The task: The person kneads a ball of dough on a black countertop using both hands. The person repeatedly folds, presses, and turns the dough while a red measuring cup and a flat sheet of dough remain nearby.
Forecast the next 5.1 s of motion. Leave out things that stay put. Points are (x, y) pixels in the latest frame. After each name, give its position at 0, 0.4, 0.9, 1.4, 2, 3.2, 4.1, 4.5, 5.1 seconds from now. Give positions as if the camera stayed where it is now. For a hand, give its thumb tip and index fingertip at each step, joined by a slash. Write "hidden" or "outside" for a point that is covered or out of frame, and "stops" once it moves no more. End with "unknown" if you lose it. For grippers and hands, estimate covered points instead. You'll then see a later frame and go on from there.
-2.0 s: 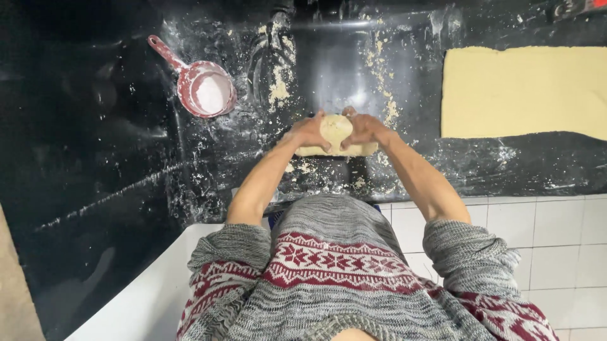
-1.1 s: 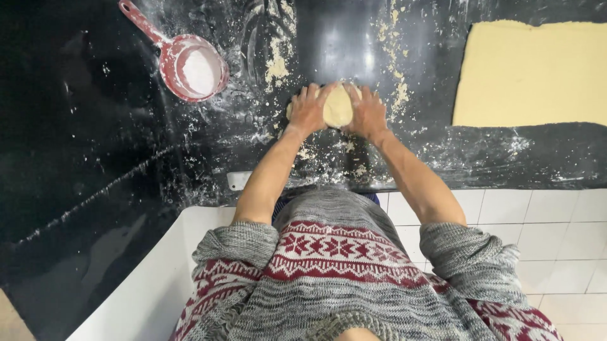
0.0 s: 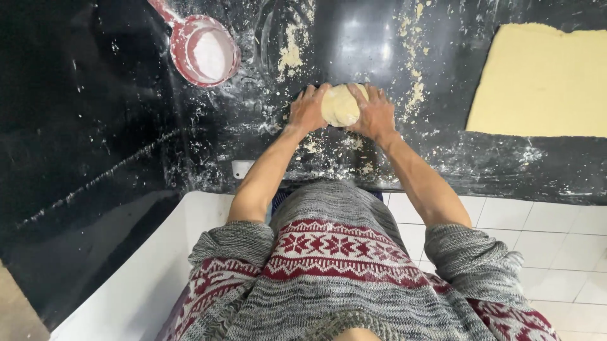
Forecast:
ball of yellow dough: (341, 105) (334, 107) (352, 121) (370, 127) (372, 117) (373, 105) (356, 123) (357, 118) (352, 113)
left hand: (323, 124)/(329, 87) (316, 123)/(322, 90) (333, 128)/(339, 88) (377, 157)/(378, 99) (380, 137)/(390, 99) (372, 76)/(368, 72) (366, 131)/(348, 95) (368, 119)/(348, 90) (343, 145)/(358, 86)
right hand: (347, 130)/(350, 85) (341, 132)/(351, 88) (361, 148)/(376, 103) (393, 131)/(397, 109) (396, 109)/(386, 106) (399, 79)/(390, 82) (354, 112)/(367, 91) (360, 96)/(366, 84) (349, 142)/(364, 90)

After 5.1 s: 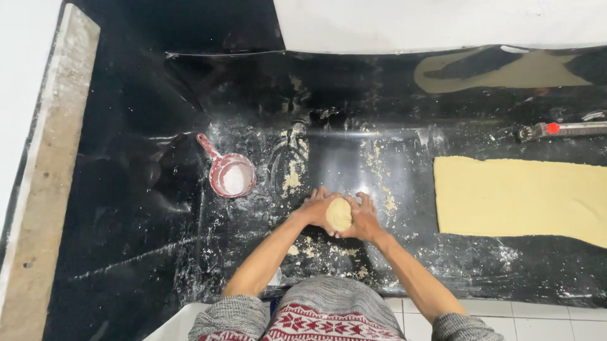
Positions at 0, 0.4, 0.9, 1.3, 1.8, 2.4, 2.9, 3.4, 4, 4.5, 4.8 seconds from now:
ball of yellow dough: (339, 215) (342, 211) (340, 207) (339, 205) (341, 232) (335, 216) (337, 224) (336, 222) (331, 215) (331, 203) (331, 204)
left hand: (334, 239)/(340, 196) (338, 231)/(340, 195) (340, 218)/(339, 185) (343, 228)/(338, 193) (350, 214)/(341, 211) (329, 186)/(327, 194) (328, 196)/(328, 197) (336, 208)/(330, 205) (323, 201)/(326, 200) (320, 183)/(321, 184) (322, 184)/(324, 185)
right hand: (338, 238)/(345, 199) (344, 235)/(344, 192) (345, 220)/(346, 184) (350, 227)/(346, 201) (352, 213)/(355, 212) (342, 189)/(343, 192) (340, 198)/(341, 203) (338, 216)/(340, 211) (333, 202)/(334, 203) (333, 179)/(334, 184) (333, 181)/(332, 184)

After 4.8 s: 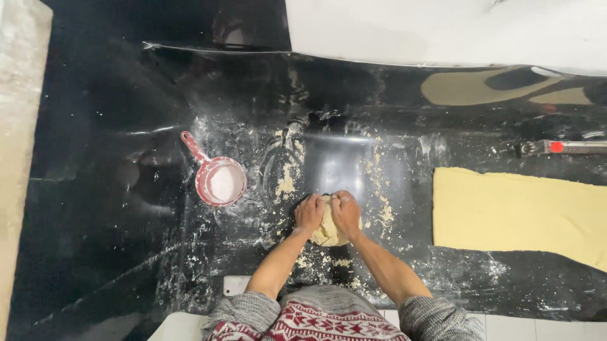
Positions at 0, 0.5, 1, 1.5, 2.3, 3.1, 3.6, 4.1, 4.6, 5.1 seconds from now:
ball of yellow dough: (329, 222) (331, 244) (340, 251) (335, 233) (330, 244) (341, 252) (337, 243) (333, 228) (336, 213) (336, 213)
left hand: (321, 199)/(322, 199) (334, 224)/(328, 226) (336, 239)/(338, 231) (326, 215)/(329, 213) (338, 236)/(331, 225) (342, 266)/(341, 232) (340, 256)/(339, 226) (327, 250)/(324, 207) (337, 234)/(326, 197) (338, 226)/(325, 193)
right hand: (333, 197)/(331, 199) (347, 225)/(343, 229) (346, 238)/(345, 228) (345, 213)/(340, 210) (339, 229)/(340, 212) (342, 273)/(342, 228) (337, 256)/(337, 222) (331, 254)/(344, 211) (337, 232)/(345, 192) (336, 223)/(342, 194)

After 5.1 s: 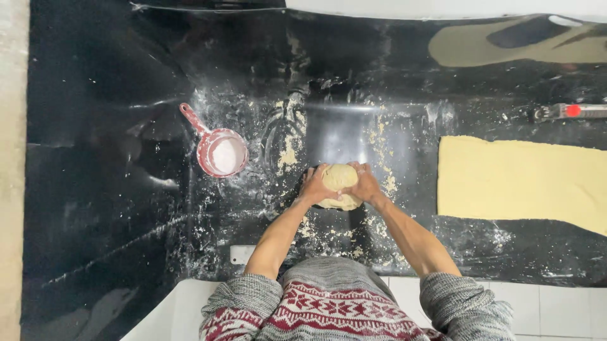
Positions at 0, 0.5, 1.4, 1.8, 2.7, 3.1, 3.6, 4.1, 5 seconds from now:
ball of yellow dough: (339, 186) (338, 196) (330, 196) (329, 183) (336, 176) (332, 186) (330, 172) (326, 187) (326, 187)
left hand: (340, 198)/(328, 166) (343, 218)/(340, 164) (320, 213)/(332, 176) (326, 190)/(333, 161) (341, 200)/(330, 156) (329, 208)/(332, 167) (327, 186)/(322, 156) (322, 211)/(325, 175) (325, 206)/(315, 169)
right hand: (338, 195)/(345, 166) (340, 211)/(338, 170) (332, 228)/(339, 175) (334, 197)/(339, 160) (346, 198)/(336, 166) (328, 213)/(334, 168) (329, 187)/(327, 153) (333, 204)/(336, 176) (338, 200)/(330, 166)

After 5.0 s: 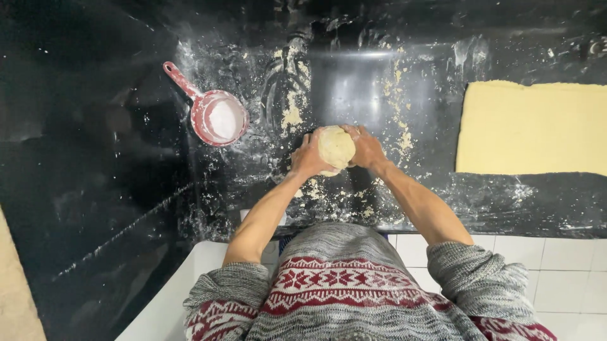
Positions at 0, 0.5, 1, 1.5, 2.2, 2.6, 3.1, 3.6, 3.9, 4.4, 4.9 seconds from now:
ball of yellow dough: (334, 150) (341, 153) (357, 161) (357, 143) (349, 162) (348, 162) (349, 154) (352, 146) (349, 147) (355, 138) (353, 138)
left hand: (333, 171)/(322, 130) (333, 172)/(333, 129) (368, 172)/(363, 148) (366, 155)/(362, 134) (345, 188)/(346, 136) (346, 191)/(345, 141) (346, 165)/(342, 129) (347, 171)/(342, 121) (341, 174)/(339, 127) (352, 162)/(344, 119) (347, 161)/(339, 120)
right hand: (347, 163)/(339, 126) (343, 172)/(353, 136) (359, 139)/(358, 133) (366, 124)/(363, 119) (344, 166)/(355, 149) (340, 190)/(356, 140) (341, 163)/(353, 125) (352, 174)/(361, 131) (344, 172)/(362, 126) (348, 148)/(360, 113) (347, 161)/(357, 121)

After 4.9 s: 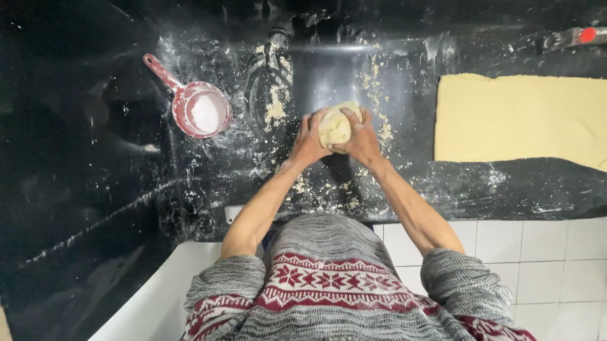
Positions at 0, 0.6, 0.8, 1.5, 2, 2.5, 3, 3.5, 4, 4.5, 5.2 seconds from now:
ball of yellow dough: (338, 127) (332, 132) (330, 128) (322, 111) (333, 141) (346, 154) (349, 145) (352, 149) (350, 145) (347, 138) (343, 144)
left hand: (333, 151)/(324, 110) (324, 117)/(317, 113) (317, 117)/(317, 110) (300, 93)/(298, 97) (332, 142)/(320, 116) (349, 179)/(343, 139) (358, 157)/(346, 130) (359, 159)/(343, 135) (338, 171)/(339, 131) (345, 166)/(334, 129) (340, 116)/(335, 115)
right hand: (332, 149)/(341, 110) (342, 133)/(353, 104) (325, 119)/(339, 103) (313, 86)/(326, 85) (342, 144)/(355, 127) (340, 145)/(346, 134) (353, 124)/(355, 130) (350, 127)/(370, 120) (346, 127)/(361, 124) (350, 124)/(356, 115) (356, 149)/(359, 130)

